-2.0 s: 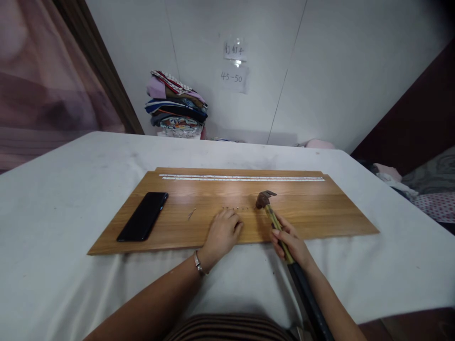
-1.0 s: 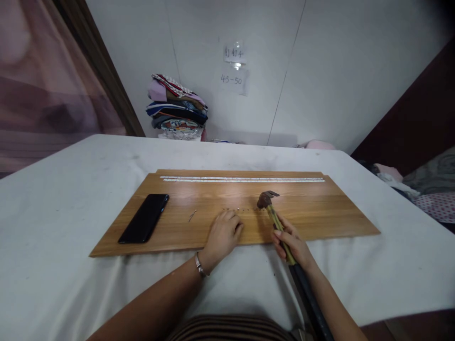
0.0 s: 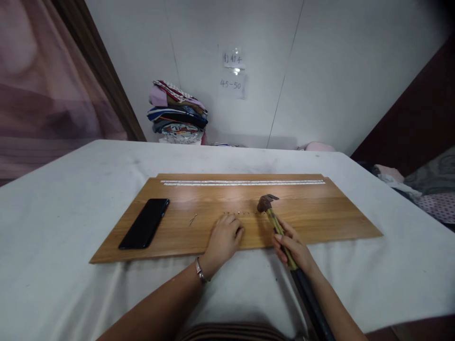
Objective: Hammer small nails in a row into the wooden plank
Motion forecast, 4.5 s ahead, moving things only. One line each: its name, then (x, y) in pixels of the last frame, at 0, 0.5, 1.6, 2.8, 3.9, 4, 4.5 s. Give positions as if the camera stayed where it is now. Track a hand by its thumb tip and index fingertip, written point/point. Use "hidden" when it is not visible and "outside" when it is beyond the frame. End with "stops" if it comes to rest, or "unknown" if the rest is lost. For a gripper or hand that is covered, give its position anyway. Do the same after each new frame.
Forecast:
claw hammer with yellow and black handle: (290, 259) (288, 258) (289, 258) (292, 258) (297, 254) (299, 253) (303, 250)
small metal nail: (196, 216) (196, 216) (196, 216) hidden (218, 196) (233, 197) (267, 209)
right hand: (275, 233)/(270, 214) (274, 233)/(269, 213) (274, 235)/(271, 216) (277, 232)/(273, 214) (284, 230)/(279, 213) (287, 228)/(282, 212) (292, 226)/(287, 210)

